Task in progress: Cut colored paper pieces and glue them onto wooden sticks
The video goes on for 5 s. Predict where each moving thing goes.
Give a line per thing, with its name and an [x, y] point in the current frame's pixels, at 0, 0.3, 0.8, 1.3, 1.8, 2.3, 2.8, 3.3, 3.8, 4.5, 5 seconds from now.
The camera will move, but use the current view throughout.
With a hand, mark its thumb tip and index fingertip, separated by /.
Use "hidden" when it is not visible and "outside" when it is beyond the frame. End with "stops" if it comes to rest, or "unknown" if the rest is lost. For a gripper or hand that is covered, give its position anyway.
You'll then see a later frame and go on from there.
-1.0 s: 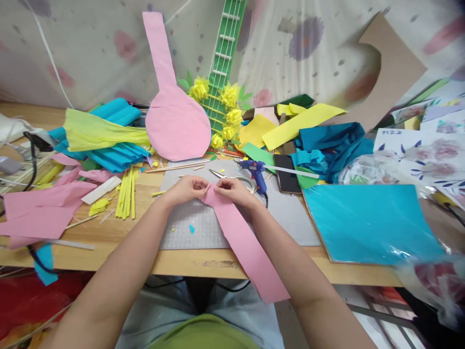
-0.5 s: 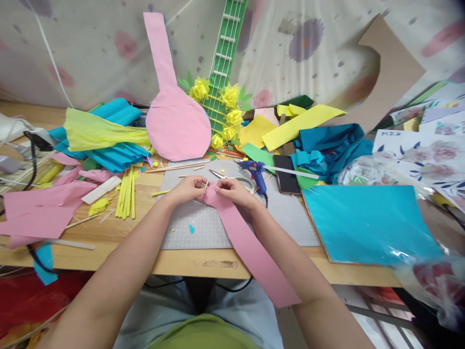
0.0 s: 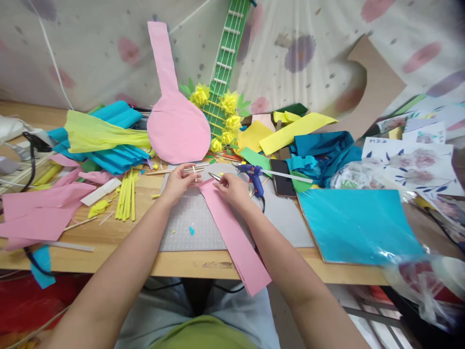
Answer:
short wooden stick: [195, 173] [195, 176] [202, 180] [206, 183] [206, 183] [208, 186] [209, 188] [210, 189] [211, 191] [199, 173] [212, 183]
blue hot glue gun: [252, 174] [252, 174] [258, 168] [238, 185] [238, 185] [240, 182] [241, 181] [242, 180] [242, 180] [258, 174] [261, 176]
left hand: [199, 174]/[195, 165] [199, 177]/[197, 168] [207, 190]/[205, 172] [208, 193]/[208, 174] [208, 193]/[209, 174] [210, 195]/[212, 177] [210, 197]/[213, 179] [212, 199]/[215, 181] [212, 199]/[216, 181] [203, 182]/[198, 162] [213, 193]/[213, 172]
right hand: [217, 183]/[220, 185] [247, 188]/[261, 196] [252, 176]/[252, 176] [234, 191]/[237, 196] [234, 191]/[238, 197] [234, 189]/[238, 195] [236, 188]/[240, 195] [236, 186]/[242, 194] [237, 186]/[241, 193] [254, 181]/[263, 178] [217, 177]/[217, 179]

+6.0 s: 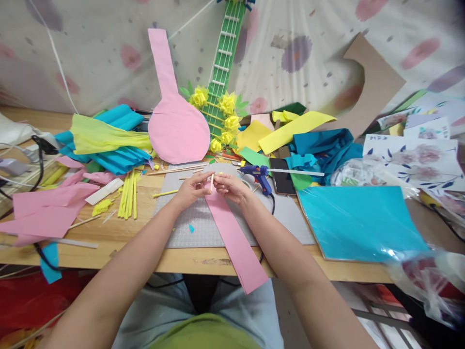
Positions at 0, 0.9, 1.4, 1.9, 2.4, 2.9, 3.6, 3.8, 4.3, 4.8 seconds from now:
long pink paper strip: [233, 238] [233, 238] [221, 222] [198, 168] [200, 173] [195, 179] [215, 167] [215, 167] [195, 178] [195, 178]
short wooden stick: [212, 180] [225, 175] [228, 172] [222, 158] [192, 179] [184, 178] [178, 176] stops
left hand: [212, 191]/[214, 172] [204, 176]/[202, 178] [203, 171]/[202, 173] [174, 165]/[176, 162] [188, 173]/[191, 169] [183, 177]/[190, 173] [185, 182]/[190, 173] stops
right hand: [214, 178]/[213, 180] [225, 171]/[229, 173] [229, 168]/[232, 169] [224, 156]/[225, 158] [194, 173]/[194, 176] [184, 173]/[184, 176] [176, 172]/[179, 174] [176, 172]/[179, 175] [178, 168]/[177, 170] [178, 166]/[179, 169]

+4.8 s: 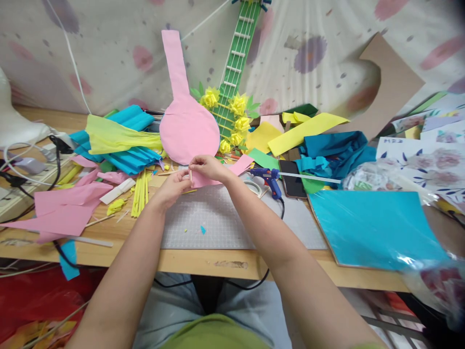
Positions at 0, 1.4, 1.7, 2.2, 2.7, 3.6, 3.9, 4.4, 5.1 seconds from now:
long pink paper strip: [211, 180] [215, 185] [216, 185] [217, 185] [217, 186] [234, 168] [218, 166] stops
left hand: [196, 184]/[200, 173] [197, 179]/[201, 177] [199, 178]/[201, 177] [202, 179]/[201, 177] [202, 179]/[202, 176] [193, 171]/[190, 170] [197, 172]/[195, 170] [197, 172]/[197, 172] [198, 174]/[199, 173]
right hand: [191, 167]/[191, 170] [196, 175]/[195, 170] [196, 175]/[192, 169] [196, 172]/[199, 173] [200, 175]/[199, 172] [205, 168]/[202, 166] [198, 179]/[194, 172] [201, 180]/[195, 171] [207, 188]/[203, 179]

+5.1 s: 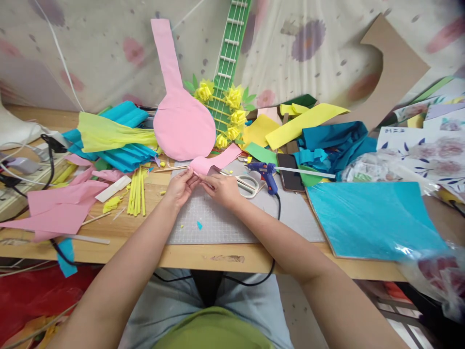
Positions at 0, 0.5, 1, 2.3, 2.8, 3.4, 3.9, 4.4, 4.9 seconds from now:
blue hot glue gun: [264, 171] [264, 171] [264, 171] [264, 171] [264, 171] [265, 172] [285, 157] [244, 173] [241, 178]
left hand: [193, 170]/[194, 169] [195, 167]/[195, 168] [205, 171]/[203, 172] [206, 169]/[203, 172] [209, 175]/[206, 176] [207, 173]/[205, 174] [208, 173]/[206, 173] stops
right hand: [203, 184]/[198, 175] [214, 179]/[215, 182] [212, 173]/[212, 182] [207, 181]/[213, 172] [208, 181]/[214, 172] [268, 184]/[278, 183] [275, 164]/[272, 163] [238, 183]/[236, 176] [235, 186]/[237, 182]

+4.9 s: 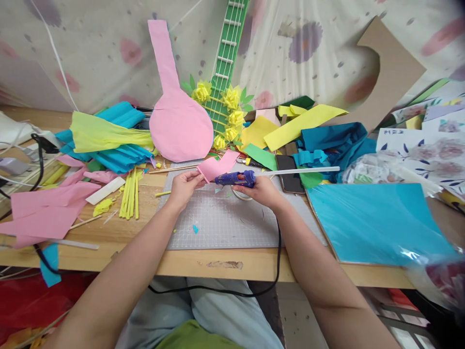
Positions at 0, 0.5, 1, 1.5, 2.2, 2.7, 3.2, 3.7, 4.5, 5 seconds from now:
long pink paper strip: [219, 166] [219, 166] [220, 164] [218, 164] [219, 163] [220, 162] [225, 158] [220, 166] [214, 164] [214, 164]
blue hot glue gun: [238, 179] [237, 178] [237, 177] [237, 174] [236, 175] [236, 175] [236, 170] [260, 156] [279, 163] [269, 169]
left hand: [207, 174]/[205, 173] [209, 175]/[207, 175] [209, 175]/[208, 175] [205, 173]/[204, 171] [207, 175]/[207, 171] [209, 176]/[209, 173] [212, 179]/[211, 176] [210, 176]/[207, 174] [200, 169]/[196, 170] [198, 170]/[195, 168]
right hand: [233, 188]/[235, 184] [232, 187]/[234, 182] [232, 186]/[233, 183] [231, 183]/[234, 185] [231, 185]/[232, 180] [229, 184]/[230, 181] [229, 180]/[229, 176] [255, 159]/[249, 171] [270, 166]/[270, 174] [262, 174]/[267, 179]

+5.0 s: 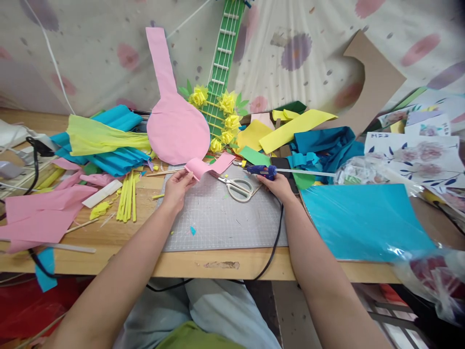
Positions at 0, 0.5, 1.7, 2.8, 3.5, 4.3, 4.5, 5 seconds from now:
white-handled scissors: [236, 186] [236, 186] [236, 186] [232, 188] [234, 193] [226, 190] stops
left hand: [195, 173]/[192, 171] [195, 173]/[192, 174] [192, 172]/[190, 174] [197, 176]/[194, 174] [197, 176]/[190, 173] [202, 179]/[195, 175] stops
right hand: [257, 176]/[262, 181] [251, 197]/[261, 195] [199, 182]/[206, 174] [236, 194]/[236, 187] [233, 204]/[240, 194] [226, 199]/[236, 198] stops

